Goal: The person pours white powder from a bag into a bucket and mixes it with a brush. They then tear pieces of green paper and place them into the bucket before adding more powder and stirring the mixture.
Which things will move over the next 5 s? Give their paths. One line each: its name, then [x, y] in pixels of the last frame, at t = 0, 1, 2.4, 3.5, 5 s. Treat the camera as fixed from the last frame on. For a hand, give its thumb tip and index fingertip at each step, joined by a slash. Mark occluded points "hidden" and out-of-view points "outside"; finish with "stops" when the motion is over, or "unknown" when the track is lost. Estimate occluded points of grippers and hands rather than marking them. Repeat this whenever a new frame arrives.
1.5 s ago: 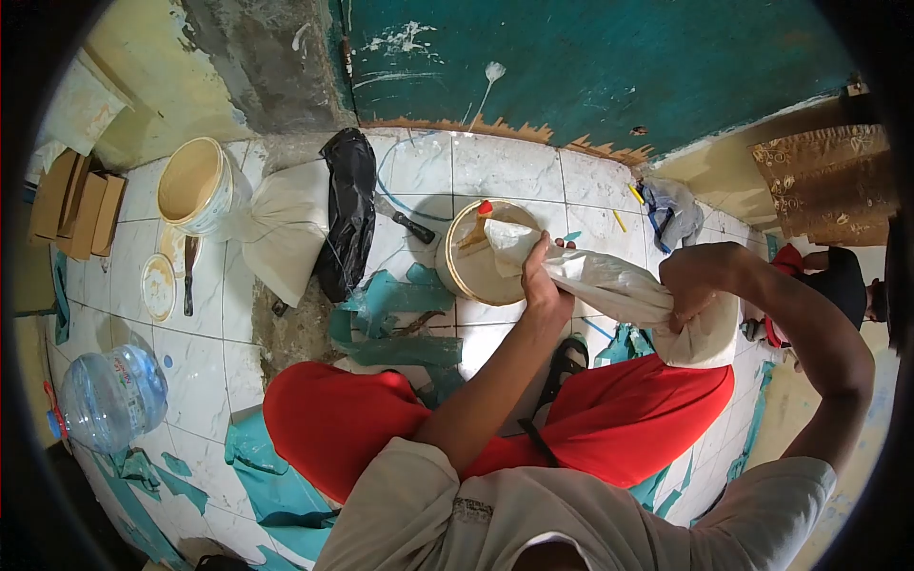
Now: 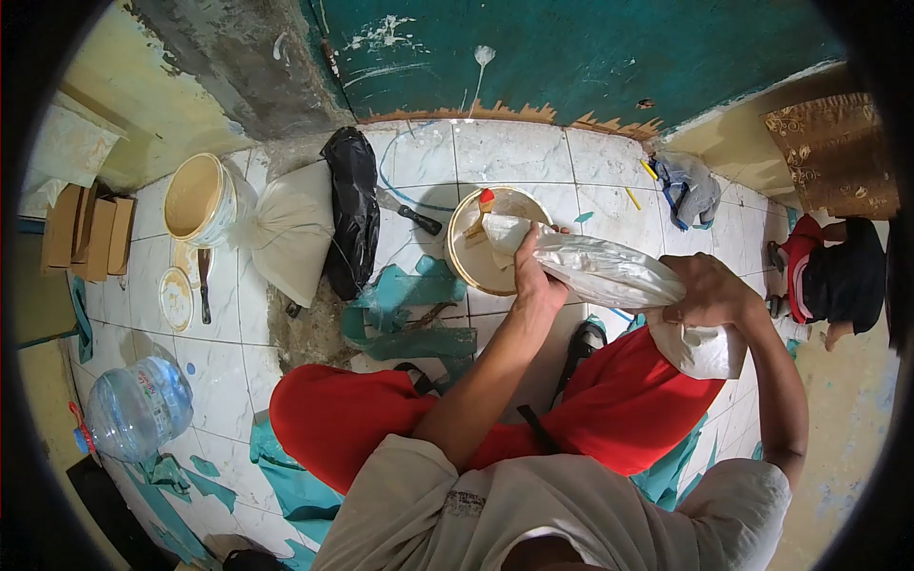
white plastic powder bag: [614, 274] [600, 252] [605, 245] [610, 246] [612, 251]
right hand: [666, 322]/[665, 285] [651, 277]/[651, 264] [661, 260]/[658, 244] [669, 262]/[665, 245] [659, 266]/[658, 254]

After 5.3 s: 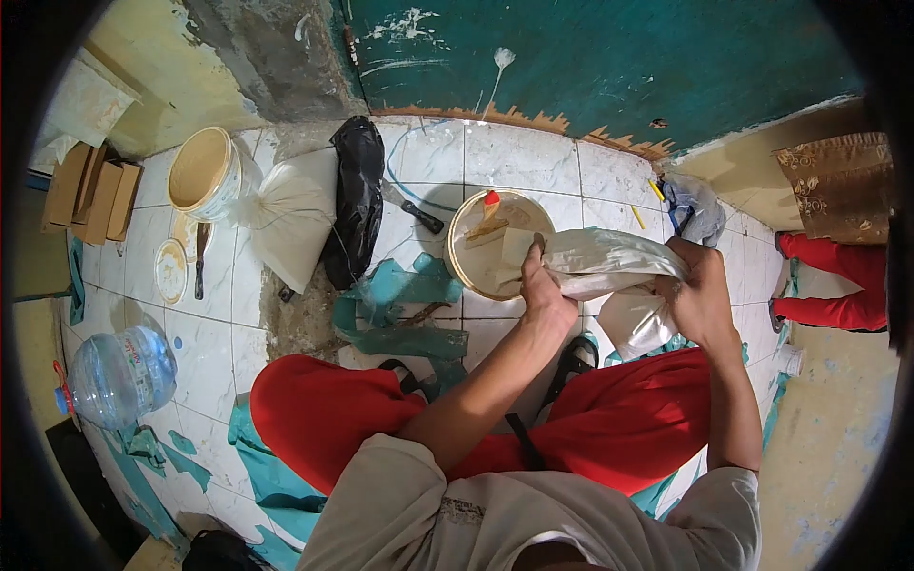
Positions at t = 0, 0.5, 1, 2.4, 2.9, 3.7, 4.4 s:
right hand: [662, 283]/[661, 269] [654, 287]/[652, 274] [654, 290]/[649, 278] [674, 295]/[671, 283] [660, 298]/[656, 288] [663, 292]/[657, 280] [659, 289]/[656, 276]

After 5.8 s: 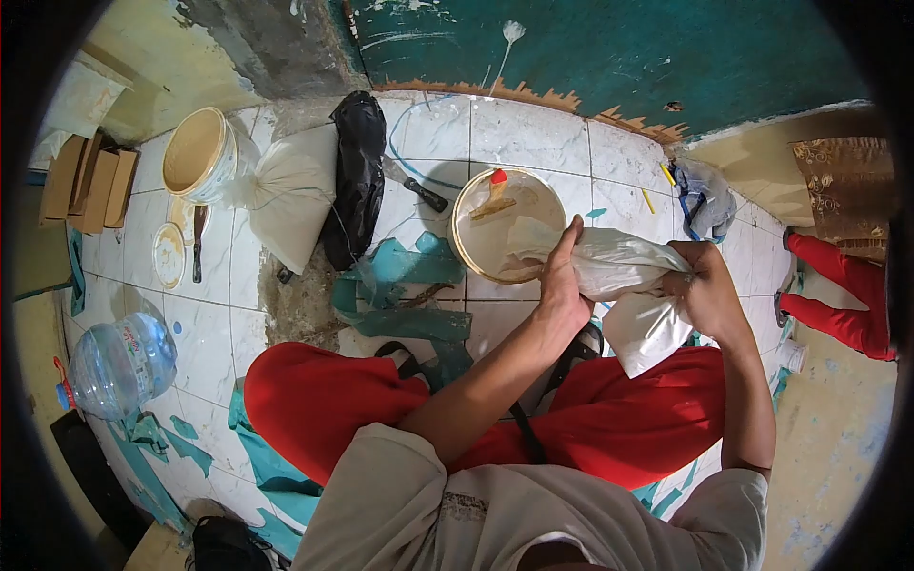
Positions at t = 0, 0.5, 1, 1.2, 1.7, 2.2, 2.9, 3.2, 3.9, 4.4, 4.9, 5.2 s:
white plastic powder bag: [623, 264] [622, 264] [612, 266] [611, 268] [608, 263] [605, 270] [607, 272] [606, 273] [608, 268] stops
left hand: [574, 216]/[592, 224] [573, 229]/[592, 229] [560, 229]/[578, 226] [562, 230]/[579, 227] [556, 225]/[572, 219] [558, 225]/[573, 226] [564, 232]/[576, 235] [561, 238]/[576, 237] [552, 235]/[569, 231] [539, 221]/[558, 222] [542, 234]/[560, 230] [537, 222]/[556, 227]
right hand: [666, 285]/[657, 273] [662, 285]/[656, 271] [631, 305]/[645, 268] [639, 296]/[636, 256] [642, 291]/[635, 235] [620, 311]/[619, 248] [623, 304]/[624, 285] [620, 301]/[623, 283] [630, 288]/[627, 273] [636, 288]/[631, 272] [642, 291]/[640, 278] [652, 289]/[648, 279]

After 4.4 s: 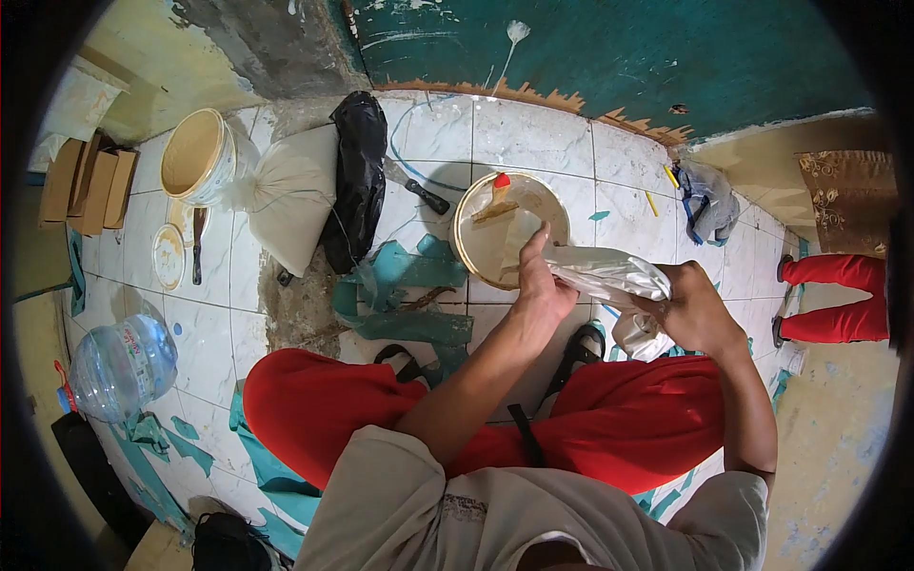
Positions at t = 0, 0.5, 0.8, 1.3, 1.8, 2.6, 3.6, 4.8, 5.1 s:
left hand: [543, 228]/[561, 228] [546, 240]/[563, 236] [541, 228]/[559, 233] [537, 235]/[557, 236] [544, 226]/[553, 232] [536, 232]/[547, 239] [536, 235]/[557, 226] [521, 231]/[544, 225] [524, 230]/[538, 231]
right hand: [640, 300]/[635, 284] [646, 304]/[644, 290] [656, 301]/[652, 291] [658, 308]/[660, 297] [658, 306]/[662, 297] [659, 306]/[657, 291] [666, 300]/[674, 301] [658, 313]/[661, 309] [653, 310]/[655, 305]

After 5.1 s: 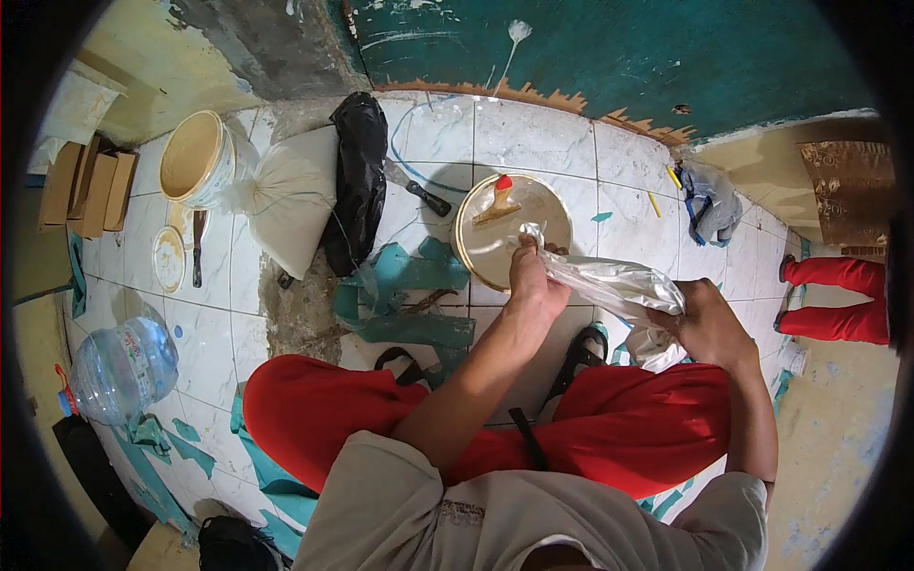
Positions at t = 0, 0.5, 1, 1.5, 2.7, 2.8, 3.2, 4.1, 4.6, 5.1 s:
white plastic powder bag: [618, 285] [615, 281] [606, 290] [581, 281] [581, 277] [583, 279] [574, 272] [568, 266] [570, 272] [583, 273]
bunch of long green paper strips: [404, 281] [404, 281] [404, 281] [404, 281] [404, 281] [404, 281] [395, 297] [433, 335] [604, 313] [628, 260]
left hand: [526, 232]/[541, 233] [529, 230]/[545, 232] [536, 241]/[547, 238] [549, 240]/[554, 240] [564, 239]/[568, 243] [566, 240]/[570, 245] [573, 250]/[574, 256] [570, 250]/[565, 250] [575, 253]/[570, 256] [591, 249]/[579, 251]
right hand: [658, 314]/[659, 308] [655, 308]/[660, 306] [639, 313]/[639, 299] [597, 302]/[592, 281] [482, 360]/[480, 349] [451, 329]/[449, 315] [424, 294]/[424, 277] [484, 361]/[474, 354] [659, 285]/[650, 278] [658, 245]/[649, 231]

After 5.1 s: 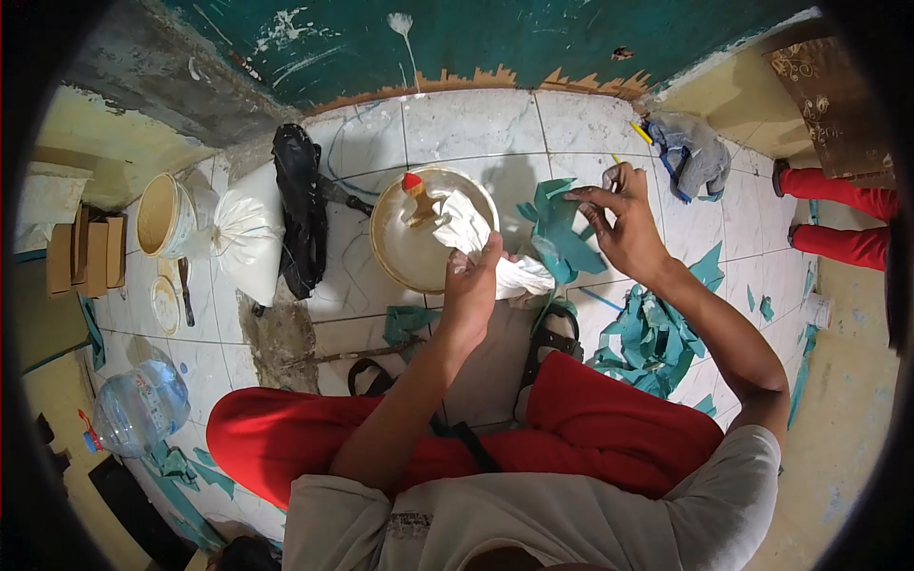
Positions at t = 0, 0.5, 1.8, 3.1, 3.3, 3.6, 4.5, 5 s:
white plastic powder bag: [500, 261] [505, 270] [518, 275] hidden hidden [457, 228] [528, 273] [537, 265]
bunch of long green paper strips: [563, 236] [623, 295] [671, 143] stops
bunch of crumpled green paper scraps: [650, 340] [650, 340] [661, 255] [435, 254] [382, 270] [384, 280] hidden hidden
left hand: [499, 233]/[496, 236] [494, 239]/[492, 241] [499, 237]/[492, 232] [506, 253]/[503, 236] [512, 251]/[499, 222] [509, 257]/[502, 227] [503, 242]/[498, 243] [502, 237]/[499, 241]
right hand: [594, 211]/[577, 197] [630, 251]/[631, 253] [679, 219]/[675, 214] [510, 233]/[506, 236] [498, 254]/[520, 189] [486, 277]/[480, 221] [702, 214]/[708, 207] [663, 144]/[662, 140]

